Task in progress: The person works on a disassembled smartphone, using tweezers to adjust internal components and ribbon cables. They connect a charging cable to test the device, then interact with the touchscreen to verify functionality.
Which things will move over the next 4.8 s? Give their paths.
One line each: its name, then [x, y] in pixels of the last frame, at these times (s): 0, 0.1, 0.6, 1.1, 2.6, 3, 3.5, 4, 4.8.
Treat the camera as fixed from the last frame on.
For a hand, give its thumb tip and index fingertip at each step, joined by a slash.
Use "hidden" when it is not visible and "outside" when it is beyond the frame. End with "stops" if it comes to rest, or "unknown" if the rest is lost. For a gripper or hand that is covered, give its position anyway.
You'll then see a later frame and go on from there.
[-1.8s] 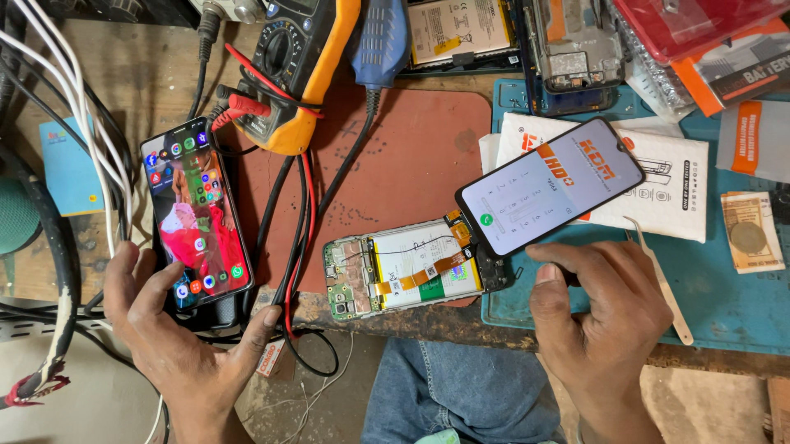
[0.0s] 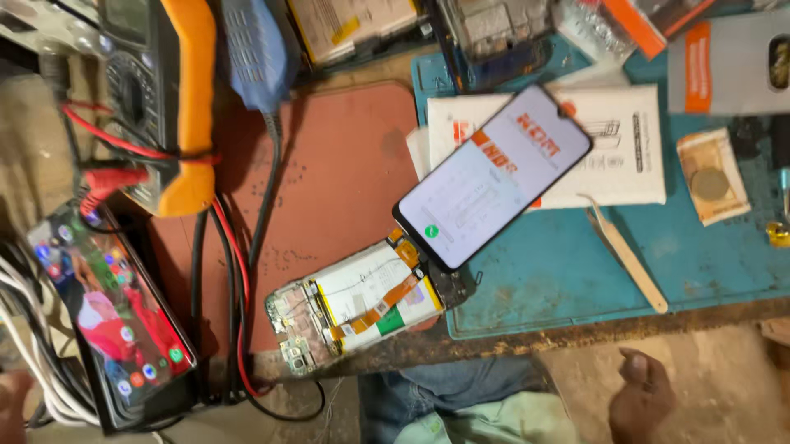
left hand: [100, 385]/[65, 368] [148, 374]/[123, 354] [210, 335]/[198, 317] [209, 297]/[211, 283] [377, 345]/[312, 266] [375, 344]/[317, 272] [380, 343]/[338, 287] [358, 364]/[288, 328] [359, 355]/[323, 311]
right hand: [631, 345]/[622, 346] [650, 337]/[644, 334] [646, 345]/[647, 327] [648, 338]/[642, 325] [669, 314]/[660, 306] [684, 316]/[665, 301] [512, 318]/[514, 250] [512, 284]/[533, 242] [519, 277]/[537, 257]

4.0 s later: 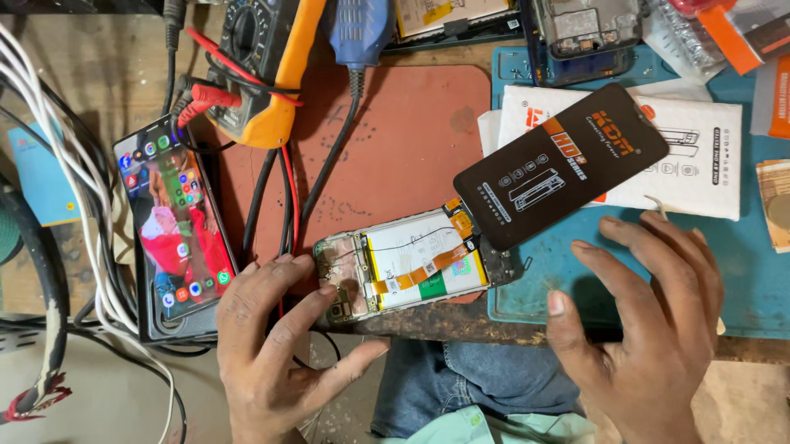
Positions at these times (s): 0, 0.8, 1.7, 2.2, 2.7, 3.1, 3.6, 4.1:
curved metal tweezers: [658, 207] [658, 207] [658, 207] [658, 207] [658, 207] [658, 207] [658, 207] [701, 340]
left hand: [385, 340]/[327, 287] [384, 334]/[362, 278] [392, 329]/[357, 282] [389, 331]/[349, 295] [391, 329]/[348, 291] [389, 325]/[349, 287] [371, 320]/[333, 244] [372, 318]/[344, 252]
right hand: [556, 289]/[585, 249] [563, 284]/[584, 270] [560, 286]/[581, 269] [562, 286]/[582, 269] [560, 283]/[580, 269] [563, 278]/[582, 266] [647, 284]/[698, 264] [653, 322]/[671, 307]

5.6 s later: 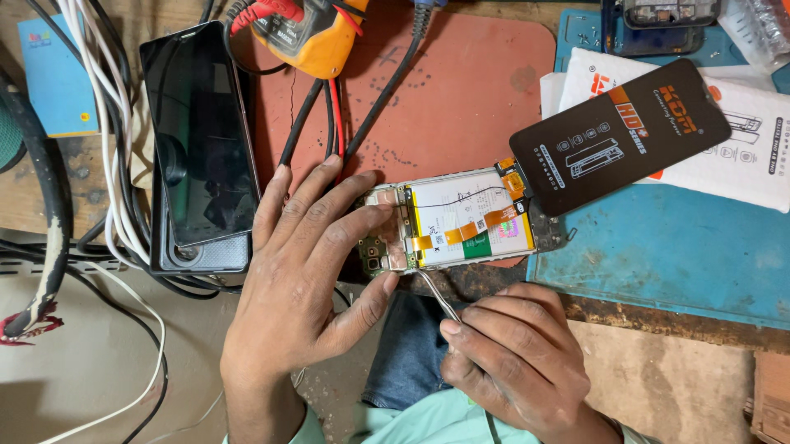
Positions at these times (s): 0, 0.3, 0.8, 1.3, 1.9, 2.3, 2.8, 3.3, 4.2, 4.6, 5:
curved metal tweezers: [457, 323] [450, 320] [455, 332] [451, 333] [435, 316] stops
right hand: [452, 332]/[454, 325] [449, 330]/[448, 325] [451, 337]/[457, 328] [445, 336]/[451, 318] [444, 332]/[445, 319] [448, 324]/[449, 319] [446, 322]/[448, 317] [441, 325]/[443, 321] [437, 326]/[438, 323] [438, 331]/[436, 324] [438, 334]/[435, 327]

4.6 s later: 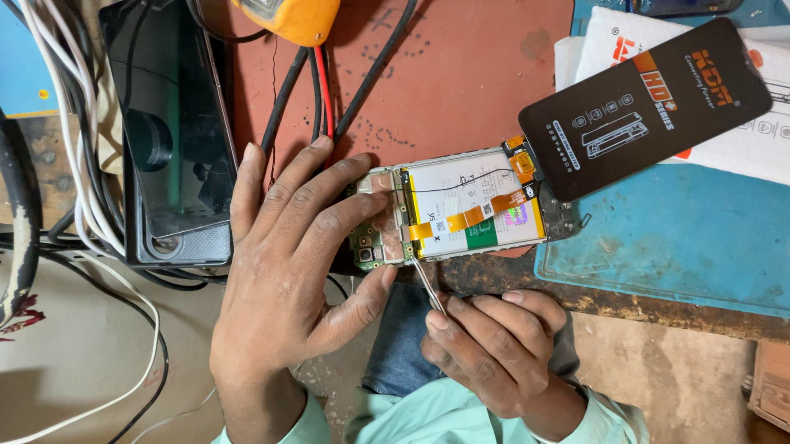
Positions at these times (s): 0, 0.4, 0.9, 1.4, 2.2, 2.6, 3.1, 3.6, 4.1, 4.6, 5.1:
curved metal tweezers: [437, 305] [437, 308] [437, 304] [433, 304] [433, 306] [437, 302] [451, 327] [696, 326] [667, 214] [657, 220] [648, 222]
left hand: [389, 270]/[375, 197] [388, 271]/[375, 198] [388, 272]/[375, 199] [390, 271]/[375, 198] [388, 272]/[374, 198] [388, 272]/[374, 198] [388, 271]/[374, 197] [380, 272]/[368, 198] [378, 275]/[364, 205] [386, 276]/[360, 215] [387, 276]/[362, 213]
right hand: [438, 321]/[436, 314] [438, 324]/[435, 318] [438, 321]/[436, 314] [434, 324]/[433, 315] [435, 320]/[430, 316] [438, 319]/[435, 313] [443, 339]/[447, 337] [676, 348]/[707, 321] [612, 233]/[654, 188] [575, 255]/[629, 202] [569, 255]/[622, 203]

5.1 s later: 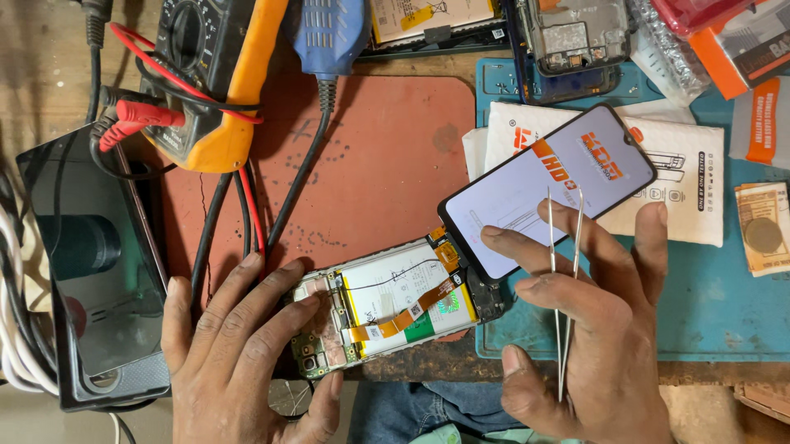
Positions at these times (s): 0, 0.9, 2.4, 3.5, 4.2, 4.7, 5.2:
curved metal tweezers: [564, 296] [673, 333] [552, 331] [551, 331] [552, 330] [549, 332] [551, 338]
left hand: [339, 364]/[309, 302] [332, 361]/[300, 306] [328, 363]/[287, 314] [330, 362]/[292, 313] [329, 361]/[290, 314] [321, 360]/[287, 307] [326, 354]/[289, 297]
right hand: [503, 329]/[538, 283] [597, 347]/[638, 296] [514, 362]/[511, 326] [506, 358]/[509, 323] [517, 347]/[516, 319] [506, 345]/[515, 312] [505, 348]/[515, 315]

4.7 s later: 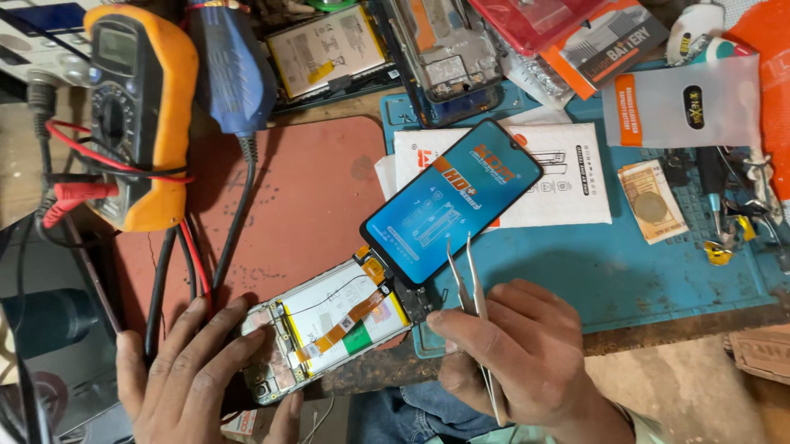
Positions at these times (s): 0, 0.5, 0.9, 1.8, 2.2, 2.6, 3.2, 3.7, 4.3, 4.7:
curved metal tweezers: [476, 323] [480, 329] [481, 329] [484, 331] [485, 327] [556, 278] [503, 307] [494, 315] [465, 310] [520, 306]
left hand: [291, 389]/[250, 344] [293, 382]/[250, 333] [292, 381]/[251, 336] [294, 384]/[251, 339] [300, 384]/[257, 333] [306, 382]/[261, 336] [303, 385]/[266, 344] [252, 386]/[255, 360] [251, 386]/[246, 363] [248, 387]/[247, 362]
right hand: [444, 342]/[443, 310] [444, 345]/[445, 313] [448, 347]/[446, 315] [463, 348]/[448, 318] [457, 347]/[451, 315] [514, 286]/[516, 263] [466, 325]/[473, 305] [445, 349]/[465, 319] [440, 335]/[448, 308] [473, 299]/[488, 278]

